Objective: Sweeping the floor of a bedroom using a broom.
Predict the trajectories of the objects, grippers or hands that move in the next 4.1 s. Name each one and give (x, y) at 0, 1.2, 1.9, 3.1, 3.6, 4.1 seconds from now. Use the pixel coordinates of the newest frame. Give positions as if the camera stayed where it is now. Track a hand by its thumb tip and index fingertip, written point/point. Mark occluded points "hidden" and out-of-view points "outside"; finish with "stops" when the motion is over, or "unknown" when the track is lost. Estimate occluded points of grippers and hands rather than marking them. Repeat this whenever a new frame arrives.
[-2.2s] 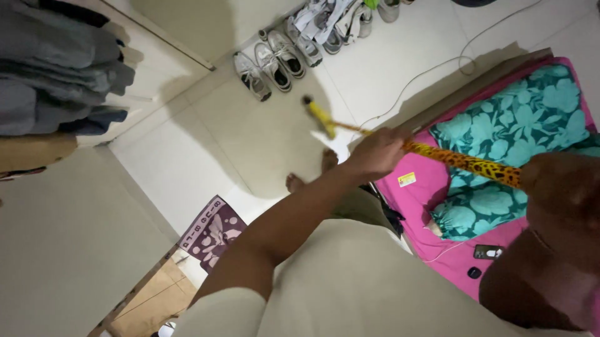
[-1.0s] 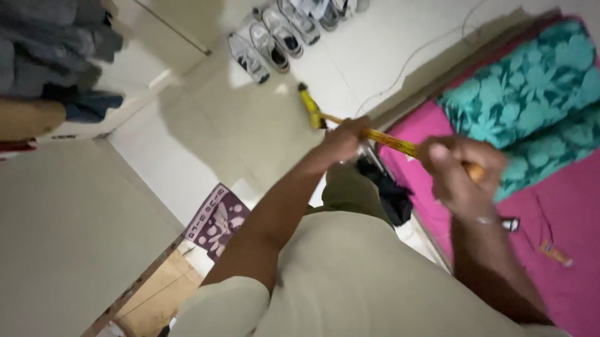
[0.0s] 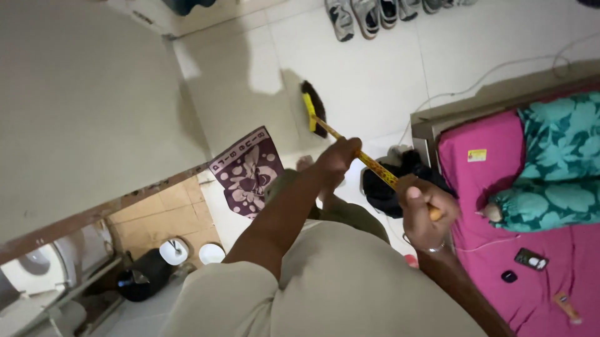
yellow broom with leopard-print handle: (366, 160) (224, 44) (337, 70) (325, 196) (309, 217) (267, 171)
left hand: (359, 155)/(356, 157) (259, 65)/(255, 51) (338, 72)/(339, 64) (334, 186)/(328, 180) (329, 204)/(325, 197) (270, 157)/(267, 153)
right hand: (413, 189)/(421, 213) (187, 45)/(206, 61) (351, 97)/(369, 116) (325, 258)/(352, 267) (304, 290)/(326, 310) (280, 215)/(308, 216)

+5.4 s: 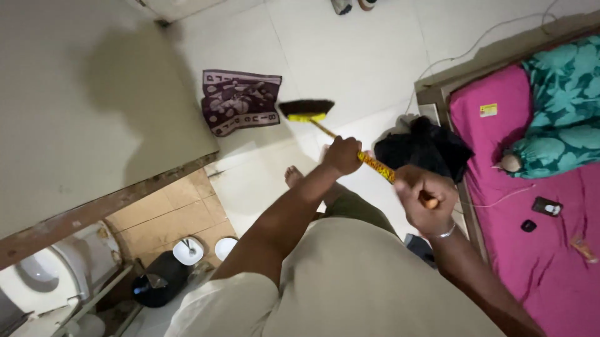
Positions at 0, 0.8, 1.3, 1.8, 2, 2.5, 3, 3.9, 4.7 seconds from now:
yellow broom with leopard-print handle: (367, 160) (453, 128) (425, 179) (354, 223) (304, 234) (300, 286) (286, 282) (326, 285) (282, 304)
left hand: (360, 152)/(357, 150) (457, 117)/(445, 113) (418, 165)/(407, 162) (355, 205)/(344, 205) (303, 219)/(295, 218) (315, 244)/(307, 247) (296, 242)/(287, 244) (320, 251)/(316, 256) (294, 264)/(285, 268)
right hand: (405, 171)/(424, 194) (461, 170)/(474, 175) (481, 197)/(492, 212) (389, 273)/(410, 269) (333, 255)/(345, 261) outside outside outside/(391, 336) outside

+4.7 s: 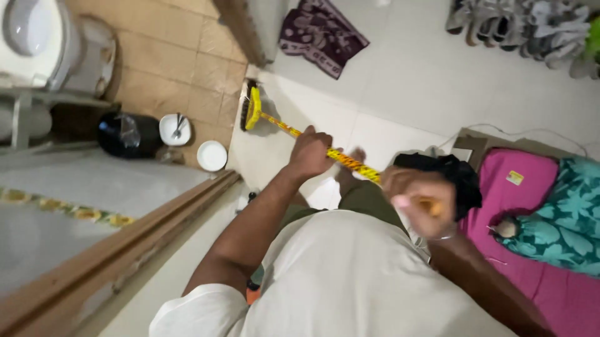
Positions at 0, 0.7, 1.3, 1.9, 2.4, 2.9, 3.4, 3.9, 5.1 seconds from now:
yellow broom with leopard-print handle: (336, 155) (500, 8) (478, 34) (535, 41) (592, 104) (522, 121) (398, 233) (348, 300) (300, 206)
left hand: (340, 152)/(327, 152) (480, 35)/(479, 28) (485, 53)/(481, 46) (526, 64)/(527, 55) (541, 119)/(553, 111) (497, 134)/(490, 121) (376, 219)/(379, 222) (333, 276)/(335, 284) (279, 185)/(288, 185)
right hand: (398, 198)/(408, 209) outside/(555, 5) (497, 12)/(510, 30) (566, 24)/(565, 42) outside (560, 122)/(544, 137) (419, 256)/(404, 268) (343, 336)/(335, 327) (325, 225)/(316, 218)

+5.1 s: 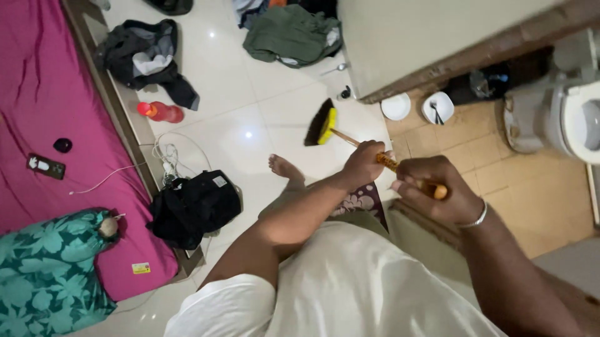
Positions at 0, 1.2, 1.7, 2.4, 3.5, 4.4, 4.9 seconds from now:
yellow broom with leopard-print handle: (386, 161) (411, 185) (349, 138) (359, 108) outside outside outside
left hand: (392, 154)/(382, 158) (415, 194)/(413, 182) (357, 131)/(343, 136) (347, 124)/(350, 119) outside outside outside
right hand: (397, 183)/(415, 186) (405, 214)/(429, 217) (359, 136)/(369, 144) (405, 45)/(438, 71) outside outside outside

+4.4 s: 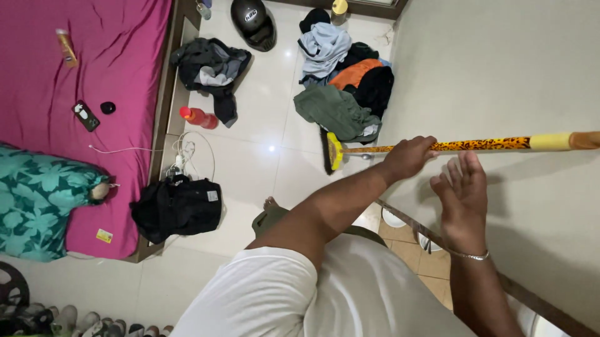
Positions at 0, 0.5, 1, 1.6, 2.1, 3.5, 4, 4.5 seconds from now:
yellow broom with leopard-print handle: (445, 146) (427, 131) (453, 118) (439, 156) (438, 156) (373, 155) stops
left hand: (435, 153)/(433, 143) (420, 164)/(419, 134) (447, 127)/(446, 120) (420, 156)/(432, 150) (423, 170)/(433, 140) outside/(180, 328) outside outside
right hand: (437, 181)/(470, 153) (421, 195)/(438, 164) (445, 197)/(467, 179) (478, 150)/(483, 145) (444, 165)/(462, 163) (219, 319)/(220, 299) outside outside

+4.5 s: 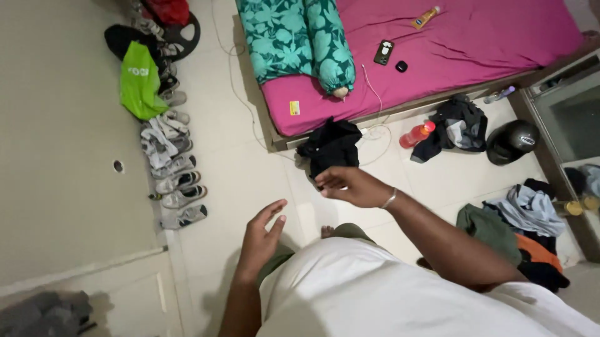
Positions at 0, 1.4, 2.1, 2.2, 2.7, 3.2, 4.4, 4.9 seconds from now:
left hand: (283, 216)/(282, 199) (379, 266)/(386, 271) (497, 168)/(510, 171) (512, 147)/(526, 148) (416, 152)/(414, 153) (243, 167)/(247, 169) outside outside
right hand: (324, 194)/(319, 182) outside/(463, 326) (553, 236)/(547, 228) (570, 226)/(561, 222) (502, 123)/(494, 119) (307, 117)/(305, 117) outside outside

